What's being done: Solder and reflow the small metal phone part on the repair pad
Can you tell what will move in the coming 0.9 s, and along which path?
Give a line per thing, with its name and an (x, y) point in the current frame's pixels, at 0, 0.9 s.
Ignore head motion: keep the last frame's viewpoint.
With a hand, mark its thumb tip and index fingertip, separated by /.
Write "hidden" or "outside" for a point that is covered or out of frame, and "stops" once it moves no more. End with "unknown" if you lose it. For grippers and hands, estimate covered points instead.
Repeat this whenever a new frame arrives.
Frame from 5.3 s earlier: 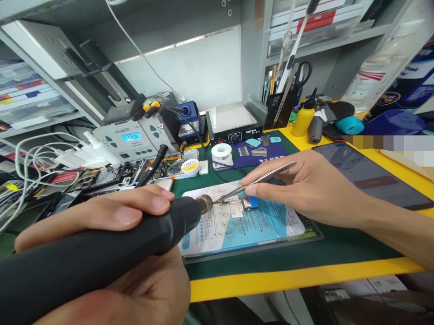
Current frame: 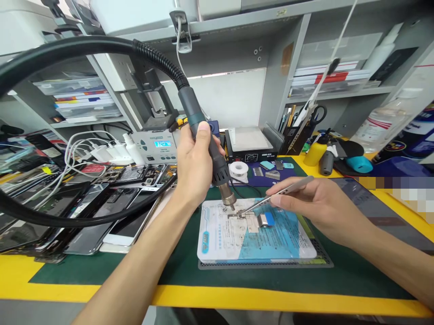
black hot air gun: (209, 144) (183, 146)
left hand: (208, 115)/(209, 132) (183, 127)/(186, 134)

